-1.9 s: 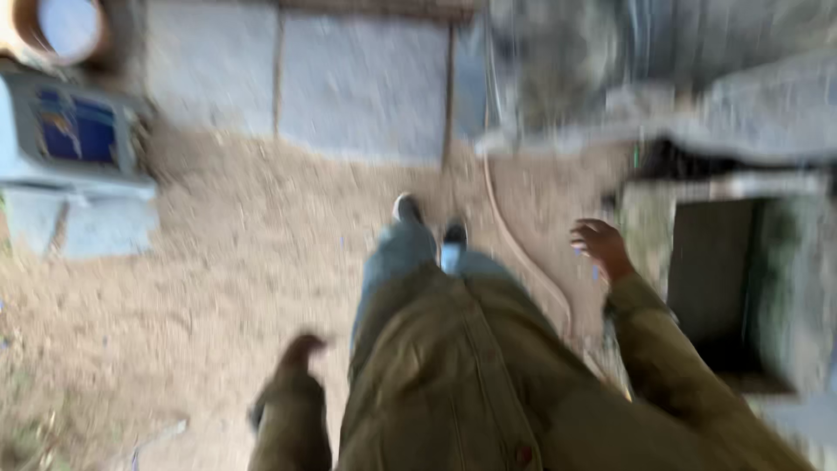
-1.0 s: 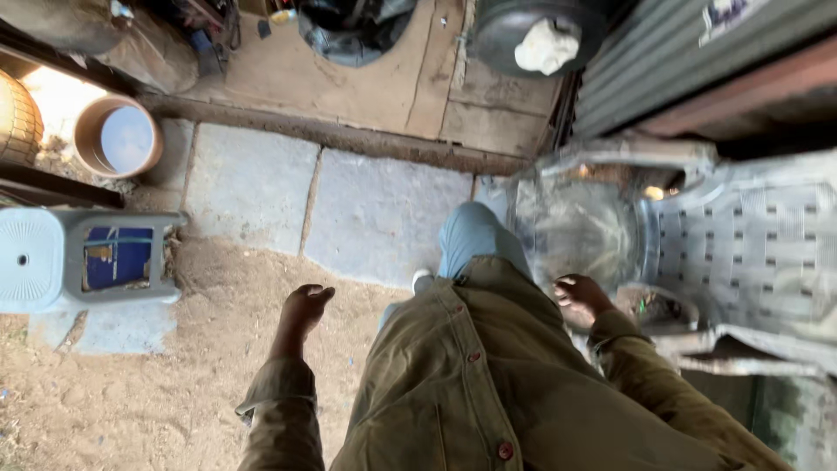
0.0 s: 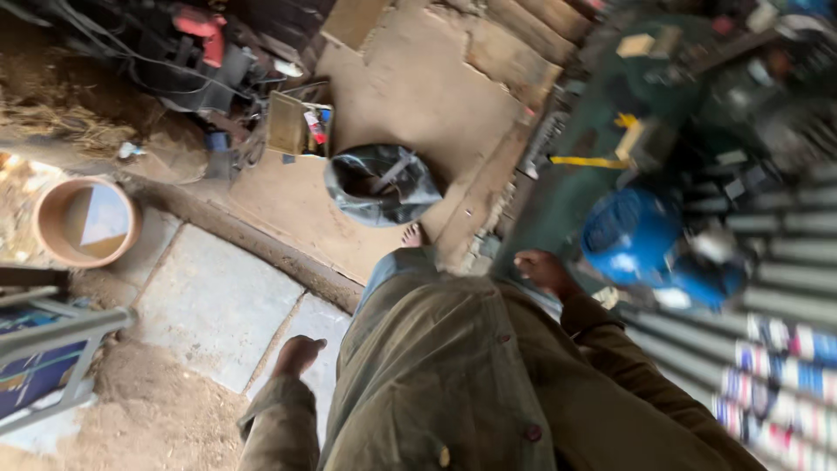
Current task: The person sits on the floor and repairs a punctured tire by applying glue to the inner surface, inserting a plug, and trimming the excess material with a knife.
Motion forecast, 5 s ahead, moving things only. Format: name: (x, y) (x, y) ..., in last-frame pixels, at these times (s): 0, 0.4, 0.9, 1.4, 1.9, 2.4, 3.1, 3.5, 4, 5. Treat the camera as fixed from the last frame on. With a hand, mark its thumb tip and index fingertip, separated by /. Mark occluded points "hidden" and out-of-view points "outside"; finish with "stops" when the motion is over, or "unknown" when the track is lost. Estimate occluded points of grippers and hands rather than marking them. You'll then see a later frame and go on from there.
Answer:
left hand: (330, 335)/(318, 343) (317, 144)/(310, 153) (425, 93)/(423, 112) (453, 133)/(460, 133) (450, 201)/(447, 193) (422, 198)/(422, 197) (436, 202)/(433, 202) (433, 182)/(429, 183) (441, 170)/(432, 171) (444, 169)/(437, 170)
right hand: (515, 260)/(515, 257) (523, 83)/(522, 88) outside outside (387, 80)/(375, 76) (381, 30)/(357, 24) (397, 14)/(372, 10) (394, 10)/(372, 10) (380, 27)/(364, 20) (320, 106)/(313, 106)

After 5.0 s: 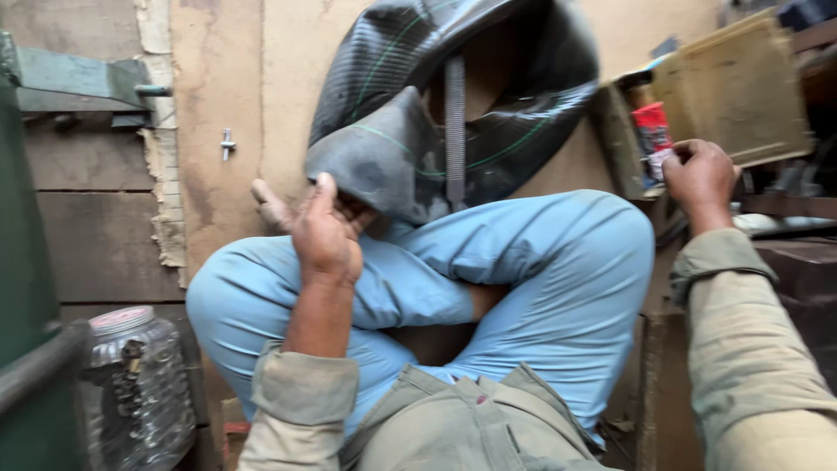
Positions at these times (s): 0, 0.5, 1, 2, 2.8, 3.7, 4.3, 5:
red and silver glue tube: (654, 140) (677, 116) (460, 253) (421, 269) (416, 261) (419, 262) (419, 258) (413, 249)
small glue tube cap: hidden hidden (501, 233) hidden (465, 230) hidden hidden hidden
left hand: (323, 177)/(342, 168) (323, 196)/(331, 187) (471, 274)/(441, 229) (450, 259)/(436, 252) (448, 260)/(431, 254) (440, 258)/(432, 247) (437, 256)/(427, 244) (429, 247)/(421, 235)
right hand: (666, 160)/(678, 151) (686, 136)/(700, 124) (471, 240)/(478, 208) (432, 273)/(430, 256) (475, 236)/(465, 217) (438, 263)/(437, 245) (434, 262)/(441, 257) (541, 251)/(525, 257)

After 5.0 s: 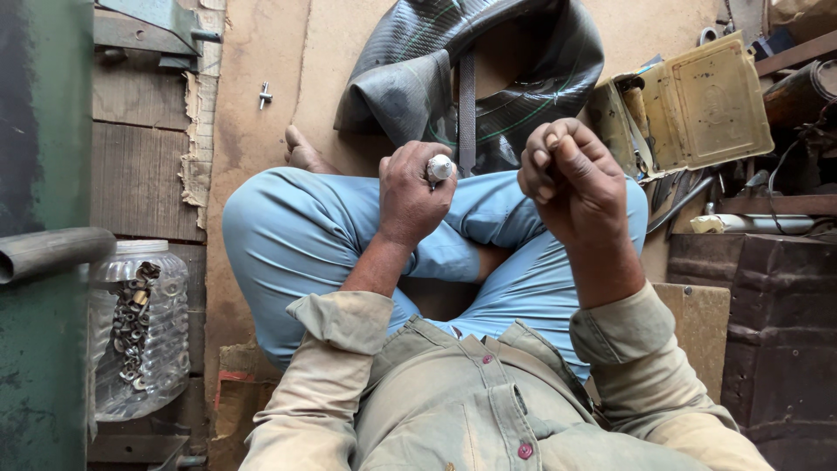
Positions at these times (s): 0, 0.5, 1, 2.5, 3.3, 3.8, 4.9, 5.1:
red and silver glue tube: (439, 169) (428, 163) (445, 168) (463, 176) (481, 88) (462, 86) stops
left hand: (452, 170)/(447, 156) (447, 164)/(439, 152) (468, 167)/(466, 156) (474, 188)/(456, 147) (378, 104)/(397, 115) (385, 112)/(402, 120) stops
right hand: (563, 139)/(549, 146) (545, 132)/(520, 131) (617, 169)/(619, 139) (506, 162)/(489, 179) (525, 68)/(514, 85) (483, 61)/(487, 74) stops

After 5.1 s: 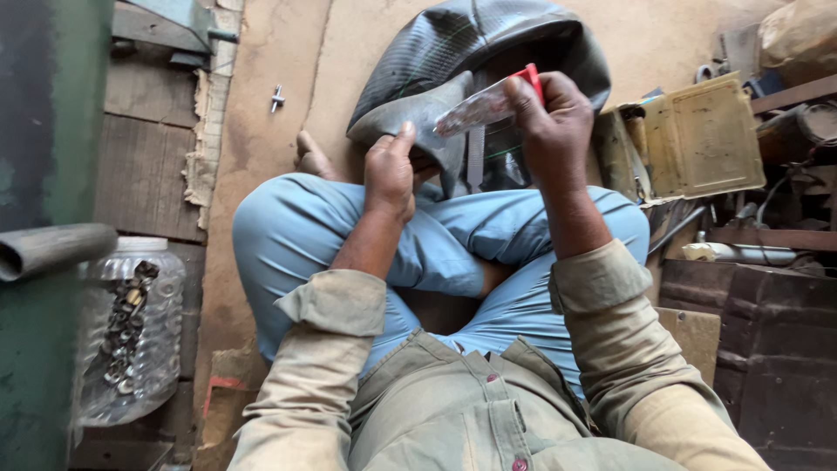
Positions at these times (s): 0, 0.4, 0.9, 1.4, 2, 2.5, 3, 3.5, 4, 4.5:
red and silver glue tube: (488, 105) (487, 108) (485, 108) (494, 112) (482, 108) (502, 114) (425, 187) (432, 180) (439, 181) (441, 188)
small glue tube cap: hidden hidden hidden hidden hidden hidden hidden (480, 213) (472, 171) hidden
left hand: (405, 124)/(418, 137) (407, 124)/(421, 133) (404, 126)/(419, 134) (409, 124)/(424, 133) (406, 124)/(421, 137) (405, 123)/(422, 131) (475, 200)/(445, 176) (442, 186)/(410, 145) stops
right hand: (508, 83)/(509, 98) (516, 82)/(516, 99) (516, 83)/(514, 96) (522, 88)/(520, 103) (509, 87)/(507, 99) (550, 101)/(537, 119) (454, 199)/(441, 215) (488, 203)/(477, 196) (472, 178)/(469, 162) (461, 190)/(458, 179)

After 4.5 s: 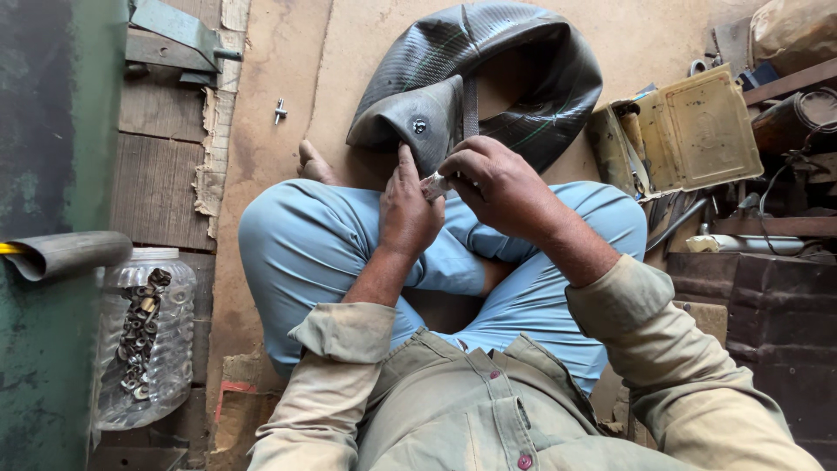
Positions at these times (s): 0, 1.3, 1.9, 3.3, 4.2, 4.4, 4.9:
black rubber inner tube: (475, 89) (496, 106) (478, 92) (468, 97) stops
red and silver glue tube: (434, 186) (662, 117) (485, 113) (468, 112) (456, 115) (473, 106) (462, 119)
left hand: (438, 188)/(399, 144) (425, 139)/(405, 127) (404, 133)/(417, 138) (406, 140)/(416, 149) (403, 138)/(413, 143) (409, 137)/(413, 151) (403, 141)/(413, 149)
right hand: (452, 185)/(447, 174) (657, 136)/(660, 113) (451, 129)/(459, 117) (434, 135)/(446, 128) (426, 138)/(437, 131) (437, 137)/(450, 132) (430, 140)/(437, 130)

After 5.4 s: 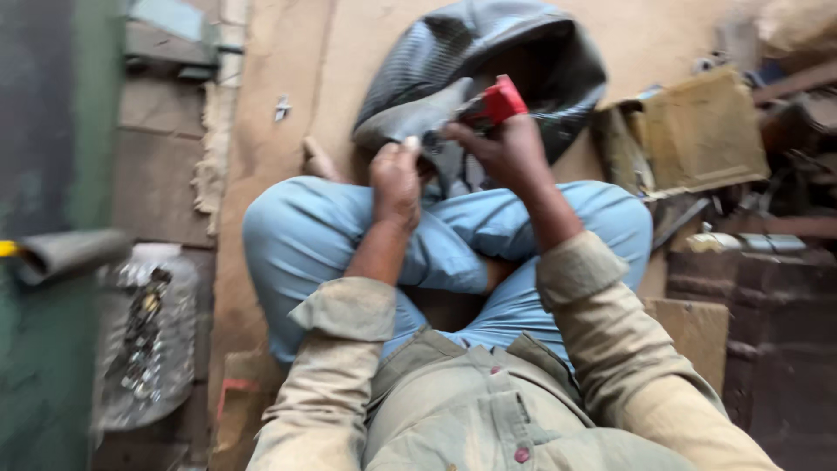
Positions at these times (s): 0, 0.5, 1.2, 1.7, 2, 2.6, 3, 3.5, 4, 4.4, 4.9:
red and silver glue tube: (489, 105) (471, 110) (474, 112) (483, 119) (483, 115) (472, 105) (477, 120) (466, 126) (457, 118) (481, 114) (472, 109)
right hand: (446, 135)/(452, 127) (433, 134)/(441, 124) (435, 143)/(446, 134) (443, 148)/(452, 141) (441, 139)/(447, 131) (429, 132)/(437, 127) (436, 143)/(441, 138) (432, 138)/(439, 134) (424, 142)/(433, 136) (438, 137)/(448, 132) (429, 132)/(438, 129)

